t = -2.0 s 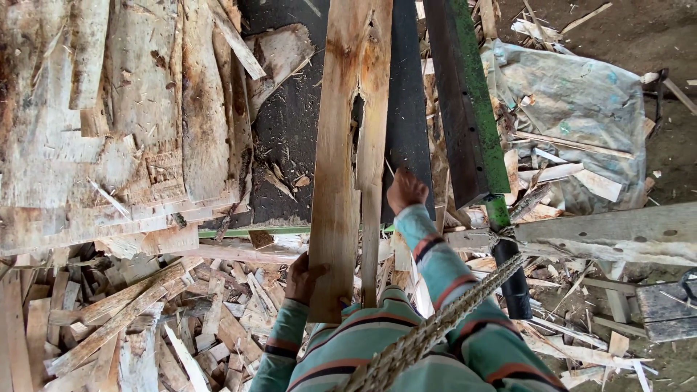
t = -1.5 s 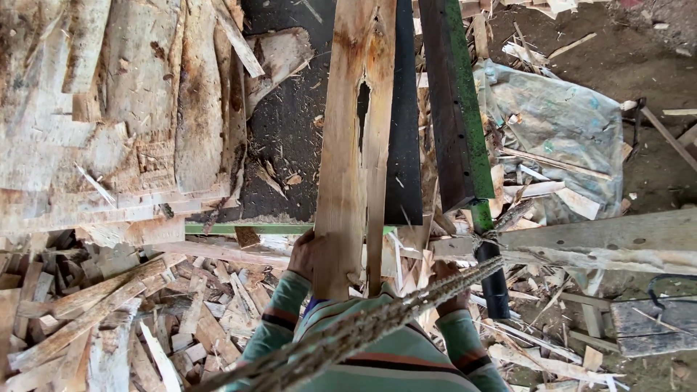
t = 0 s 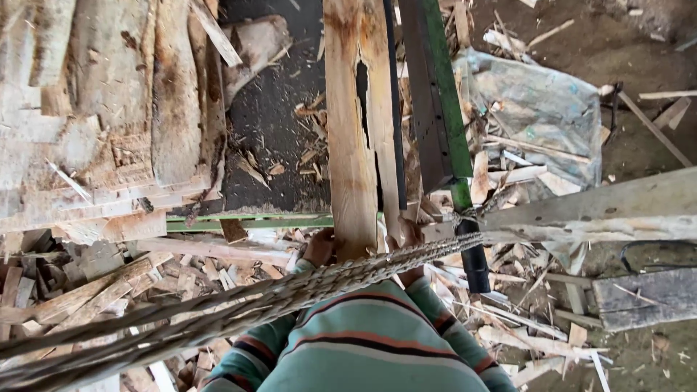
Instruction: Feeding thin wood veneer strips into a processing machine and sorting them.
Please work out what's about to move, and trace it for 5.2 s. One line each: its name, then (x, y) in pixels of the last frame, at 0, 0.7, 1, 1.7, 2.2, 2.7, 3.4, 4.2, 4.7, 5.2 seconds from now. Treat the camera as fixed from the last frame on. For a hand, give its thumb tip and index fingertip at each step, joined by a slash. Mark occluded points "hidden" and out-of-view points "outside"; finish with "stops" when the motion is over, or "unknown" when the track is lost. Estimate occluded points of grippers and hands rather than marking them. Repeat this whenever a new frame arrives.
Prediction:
wide split veneer sheet: (354, 103) (349, 108) (348, 108) (350, 107) (351, 107) (350, 105) (361, 109) (376, 114) (373, 114) (385, 116)
left hand: (338, 237)/(343, 230) (338, 247)/(339, 238) (337, 247)/(338, 238) (341, 249)/(341, 241) (341, 248)/(341, 240) (342, 247)/(342, 237) (358, 248)/(362, 237) (351, 210)/(354, 212) (363, 195)/(364, 192) (365, 185)/(369, 180)
right hand: (389, 244)/(404, 222) (386, 248)/(399, 226) (384, 245)/(397, 223) (387, 247)/(398, 226) (387, 247)/(396, 228) (385, 248)/(395, 226) (398, 244)/(414, 223) (385, 244)/(393, 224) (391, 249)/(396, 229) (404, 248)/(410, 226)

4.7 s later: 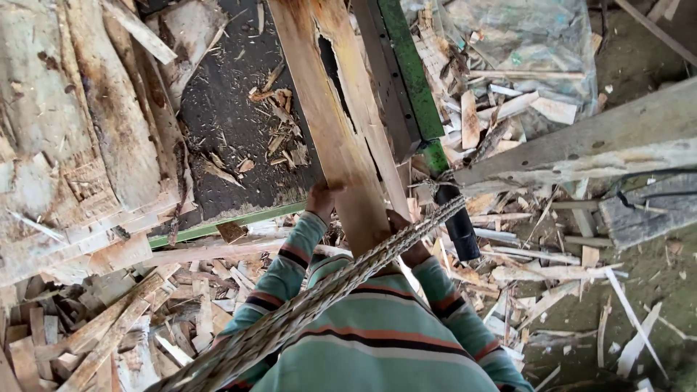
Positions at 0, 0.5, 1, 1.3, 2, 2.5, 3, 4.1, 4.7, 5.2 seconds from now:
wide split veneer sheet: (331, 100) (344, 100) (327, 110) (297, 120) (280, 170) (320, 190) (320, 194) (324, 183) (336, 197) (334, 194)
narrow tapered veneer strip: hidden hidden hidden hidden hidden hidden hidden (268, 260) (442, 325) hidden
left hand: (342, 186)/(342, 182) (341, 175)/(344, 169) (340, 151)/(339, 145) (291, 138)/(301, 143) (271, 182)/(267, 171) (312, 176)/(304, 156) (362, 188)/(353, 160) (394, 174)/(384, 138) (304, 165)/(318, 144) (361, 180)/(354, 151)
right hand: (378, 237)/(380, 215) (392, 233)/(395, 209) (422, 245)/(424, 231) (441, 263)/(441, 257) (471, 255)/(472, 245) (538, 293)/(544, 287) (544, 298)/(550, 291) (306, 286)/(310, 261) (439, 322)/(445, 319) (477, 289)/(503, 282)

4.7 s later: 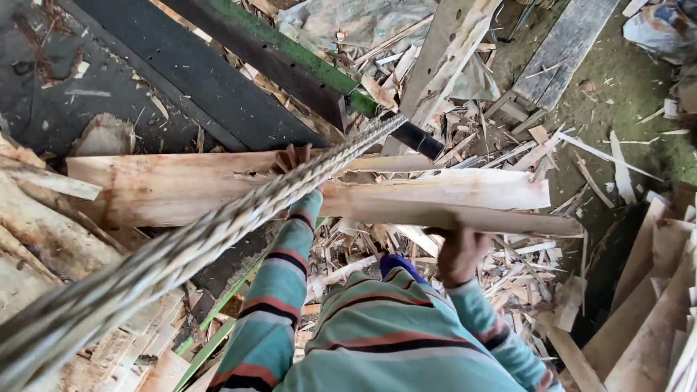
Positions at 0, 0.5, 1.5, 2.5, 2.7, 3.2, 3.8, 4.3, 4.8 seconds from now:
wide split veneer sheet: (310, 191) (308, 190) (301, 191) (259, 203) (244, 229) (255, 242) (262, 206) (279, 205) (284, 218)
green cutter blade lever: (278, 60) (278, 60) (278, 60) (278, 60) (278, 60) (278, 60) (278, 60) (278, 60) (300, 81)
left hand: (265, 180)/(266, 159) (321, 163)/(300, 145) (219, 219)/(221, 216) (269, 223)/(261, 210) (217, 256)/(205, 247) (186, 296)/(186, 285) (211, 242)/(210, 234) (253, 238)/(255, 229) (260, 254)/(261, 237)
right hand: (458, 219)/(462, 214) (471, 179)/(486, 160) (421, 151)/(424, 140) (426, 197)/(424, 198) (405, 190)/(404, 185) (360, 126)/(359, 122) (380, 141)/(384, 140) (410, 121)/(391, 132) (395, 170)/(389, 144)

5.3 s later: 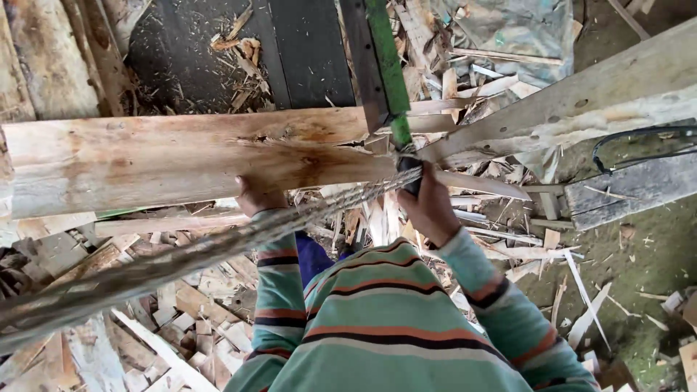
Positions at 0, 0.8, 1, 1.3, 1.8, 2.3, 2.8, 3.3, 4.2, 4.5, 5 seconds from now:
wide split veneer sheet: (272, 156) (272, 143) (275, 149) (284, 151) (288, 148) (255, 159) (227, 183) (223, 259) (262, 312) (163, 189) (244, 213)
green cutter blade lever: (376, 54) (373, 38) (376, 40) (378, 49) (374, 51) (382, 38) (374, 45) stops
left hand: (234, 180)/(248, 172) (234, 182)/(245, 165) (231, 180)/(243, 163) (239, 173)/(252, 162) (252, 167)/(262, 166) (212, 196)/(224, 183) (132, 236)/(147, 224) (93, 299)/(98, 296) (244, 335)/(246, 325) (179, 286)/(196, 268) (214, 226)/(210, 207)
right hand: (401, 191)/(416, 165) (406, 184)/(403, 178) (401, 186)/(408, 174) (402, 187)/(418, 163) (394, 189)/(415, 168) (425, 177)/(421, 163) (402, 216)/(411, 191) (410, 226)/(399, 209) (263, 339)/(268, 341) outside/(177, 380) (353, 256)/(365, 229)

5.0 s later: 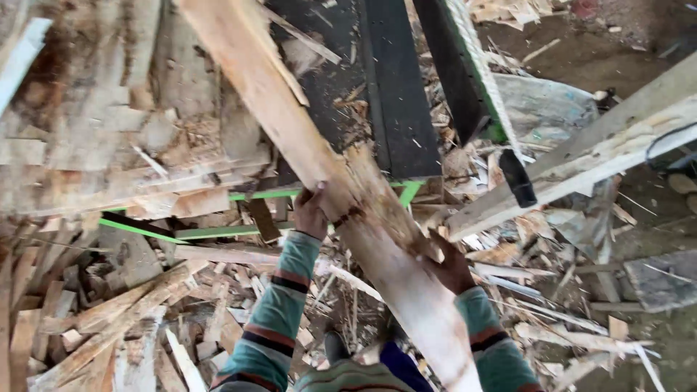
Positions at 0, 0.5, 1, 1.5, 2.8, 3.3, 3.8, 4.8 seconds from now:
wide split veneer sheet: (343, 201) (441, 249) (435, 234) (435, 217) (432, 218) (435, 215) (442, 227) (278, 205)
green cutter blade lever: (457, 65) (457, 65) (457, 65) (445, 87) (456, 93) (441, 88) (449, 97) (389, 30)
left hand: (319, 205)/(325, 186) (431, 252)/(427, 246) (423, 252)/(421, 248) (426, 248)/(424, 244) (427, 244)/(424, 240) (428, 247)/(425, 242) (440, 265)/(438, 260) (263, 213)/(262, 201)
right hand: (420, 261)/(432, 238) (482, 306)/(484, 302) (511, 190)/(509, 180) (467, 191)/(476, 174) (474, 170)/(488, 158) (465, 183)/(478, 173) (470, 186)/(485, 177) (443, 308)/(447, 301)

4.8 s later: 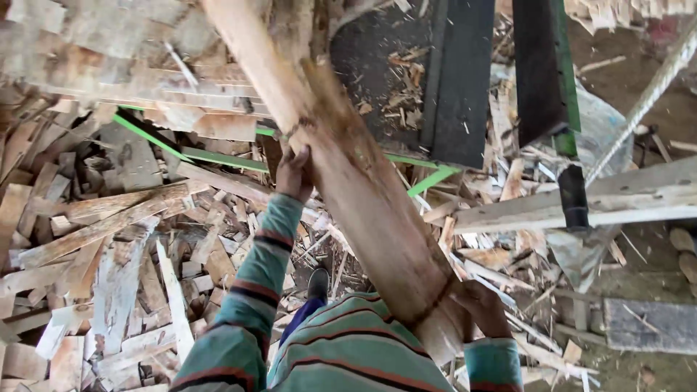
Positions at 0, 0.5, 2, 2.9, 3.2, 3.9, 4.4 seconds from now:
wide split veneer sheet: (327, 142) (321, 70) outside hidden hidden hidden hidden
left hand: (306, 145)/(306, 132) (346, 188)/(345, 188) (106, 264)/(115, 260) (295, 148)/(297, 146) (245, 67)/(256, 66) outside (362, 176)/(364, 177)
right hand: (454, 293)/(459, 287) (404, 207)/(406, 206) (175, 247)/(158, 238) outside outside unknown

